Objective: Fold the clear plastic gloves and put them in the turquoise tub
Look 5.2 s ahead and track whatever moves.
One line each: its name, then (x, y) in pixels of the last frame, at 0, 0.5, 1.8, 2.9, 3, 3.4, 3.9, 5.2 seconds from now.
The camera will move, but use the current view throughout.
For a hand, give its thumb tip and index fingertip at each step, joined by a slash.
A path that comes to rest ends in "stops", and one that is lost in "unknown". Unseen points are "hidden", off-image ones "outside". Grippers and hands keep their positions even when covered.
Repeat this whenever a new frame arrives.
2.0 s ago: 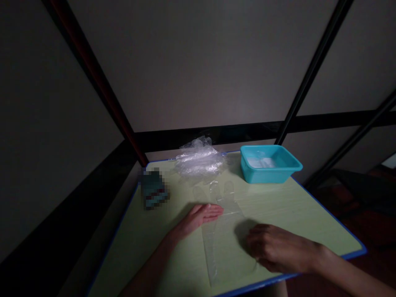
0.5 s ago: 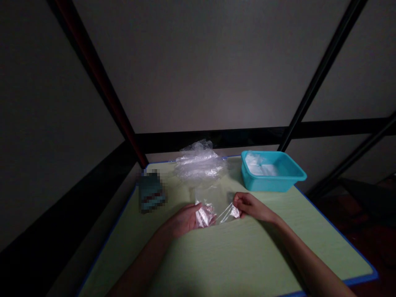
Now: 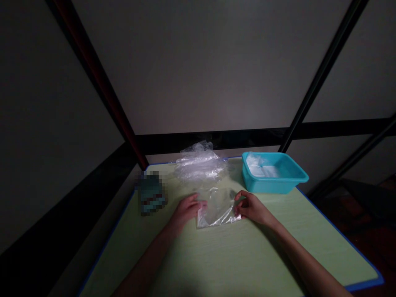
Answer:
clear plastic glove: (218, 208) (218, 208) (217, 207) (218, 224) (221, 227) (219, 231) (216, 224) (212, 221)
left hand: (204, 204)/(202, 195) (201, 206)/(202, 192) (206, 231)/(213, 216) (208, 195)/(208, 186) (214, 208)/(210, 191) (215, 218)/(207, 197) (194, 210)/(205, 213) (193, 211)/(199, 218)
right hand: (236, 211)/(237, 202) (239, 207)/(233, 199) (237, 217)/(234, 219) (243, 207)/(238, 207) (230, 206)/(223, 193) (216, 213)/(213, 193) (250, 232)/(243, 232) (236, 216)/(229, 218)

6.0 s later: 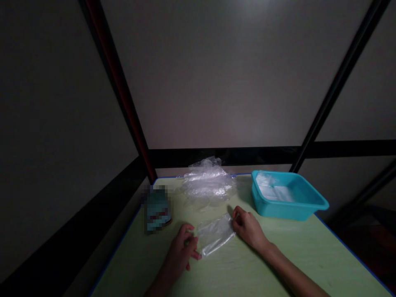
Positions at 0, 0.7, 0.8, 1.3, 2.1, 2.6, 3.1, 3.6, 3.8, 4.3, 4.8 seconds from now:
clear plastic glove: (215, 234) (214, 234) (215, 234) (212, 237) (221, 232) (215, 231) (220, 232) (221, 243) (222, 241) (220, 239) (218, 232)
left hand: (198, 236)/(194, 232) (196, 237)/(191, 230) (195, 236)/(191, 229) (196, 235)/(198, 222) (236, 243)/(223, 217) (213, 250)/(208, 220) (199, 237)/(203, 213) (214, 251)/(215, 227) (219, 261)/(217, 230) (214, 257)/(218, 235) (203, 254)/(213, 232)
right hand: (236, 223)/(234, 221) (233, 216)/(233, 213) (234, 214)/(234, 212) (223, 233)/(218, 212) (227, 229)/(220, 212) (228, 228)/(222, 208) (244, 237)/(234, 216) (246, 261)/(242, 261) (243, 263)/(241, 264) (241, 263)/(234, 260) (235, 238)/(232, 241)

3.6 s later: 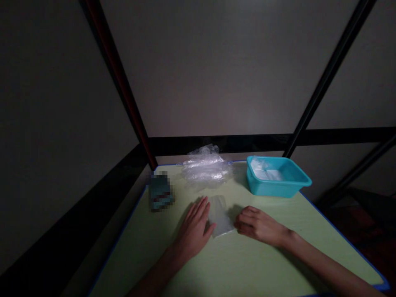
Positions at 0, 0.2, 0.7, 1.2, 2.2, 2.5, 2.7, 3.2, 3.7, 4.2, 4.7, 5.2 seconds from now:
clear plastic glove: (218, 217) (219, 215) (217, 214) (215, 208) (211, 206) (210, 206) (215, 206) (213, 207) (213, 206) (217, 205) (220, 211) (230, 185)
left hand: (212, 223)/(213, 204) (217, 231)/(214, 207) (212, 228)/(216, 211) (203, 226)/(211, 208) (205, 209)/(201, 193) (203, 207)/(202, 194) (212, 213)/(216, 197) (214, 216)/(214, 200) (209, 217)/(208, 195) (213, 205)/(211, 214) (217, 204)/(211, 213) (214, 174)/(217, 176)
right hand: (239, 229)/(236, 230) (237, 230)/(235, 232) (235, 231)/(229, 230) (230, 212)/(228, 214) (213, 222)/(209, 199) (214, 219)/(209, 198) (219, 213)/(211, 195) (218, 217)/(210, 199) (221, 213)/(215, 211) (222, 200)/(223, 198) (220, 206)/(220, 192) (233, 189)/(235, 187)

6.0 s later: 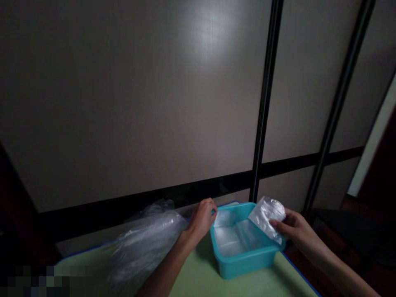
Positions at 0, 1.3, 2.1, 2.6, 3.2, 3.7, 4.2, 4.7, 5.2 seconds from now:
clear plastic glove: (267, 218) (229, 240) (231, 247) (232, 248) (235, 249) (236, 243) hidden hidden hidden
clear plastic glove: hidden hidden hidden hidden hidden hidden (160, 245) (145, 282) outside
left hand: (214, 214)/(219, 216) (211, 224)/(221, 229) (193, 212)/(202, 214) (189, 210)/(197, 211) (185, 209)/(193, 208) (162, 241)/(165, 241) (160, 232)/(160, 224) (145, 233)/(155, 240) (138, 263)/(148, 280)
right hand: (270, 221)/(267, 220) (232, 229)/(226, 234) (226, 254)/(220, 244) (233, 253)/(224, 249) (234, 249)/(222, 251) (239, 230)/(229, 236) (210, 248)/(208, 252) (182, 284)/(186, 231) outside/(180, 253)

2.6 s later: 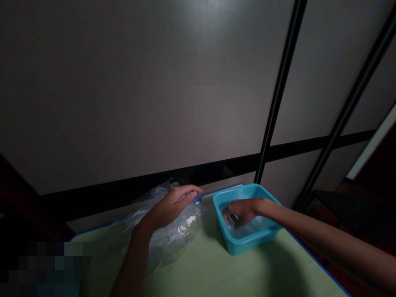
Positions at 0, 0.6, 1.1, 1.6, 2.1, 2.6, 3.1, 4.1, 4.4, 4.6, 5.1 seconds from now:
clear plastic glove: hidden hidden hidden (168, 223) (157, 261) (158, 296) outside outside outside outside outside
left hand: (196, 192)/(204, 193) (193, 191)/(200, 190) (170, 220)/(172, 220) (167, 212)/(166, 205) (153, 216)/(164, 222) (148, 244)/(160, 258) (151, 266)/(162, 275) outside outside/(174, 295) outside/(173, 286) outside/(171, 284)
right hand: (240, 231)/(230, 227) (241, 228)/(229, 229) (247, 211)/(236, 216) (220, 228)/(217, 232) (194, 261)/(195, 212) outside/(192, 235) outside/(194, 272) (211, 271)/(216, 278) (222, 262)/(219, 256) outside outside/(192, 286)

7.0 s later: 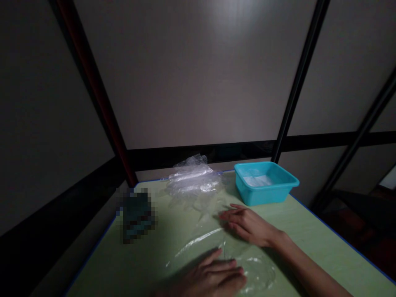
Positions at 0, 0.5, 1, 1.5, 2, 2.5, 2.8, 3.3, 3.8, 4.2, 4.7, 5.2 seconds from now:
clear plastic glove: (220, 247) (226, 253) (228, 247) (228, 245) (228, 246) (229, 252) (229, 254) (224, 250) (222, 254) (224, 261) (228, 252) (217, 245)
left hand: outside/(258, 286) (220, 278)/(226, 239) (212, 257)/(214, 225) (209, 242)/(213, 222) (208, 241)/(214, 227) (211, 242)/(216, 217) (209, 243)/(214, 216) (204, 239)/(207, 216) (211, 244)/(208, 219) (205, 240)/(210, 221) (219, 277)/(224, 274) (197, 287)/(205, 244)
right hand: (232, 227)/(218, 222) (224, 237)/(215, 214) (223, 210)/(220, 202) (226, 207)/(223, 201) (228, 204)/(225, 204) (235, 219)/(226, 220) (235, 214)/(232, 218) (234, 217)/(222, 209) (214, 234)/(208, 210) (230, 241)/(221, 229) (268, 286)/(261, 296) (236, 221)/(228, 218)

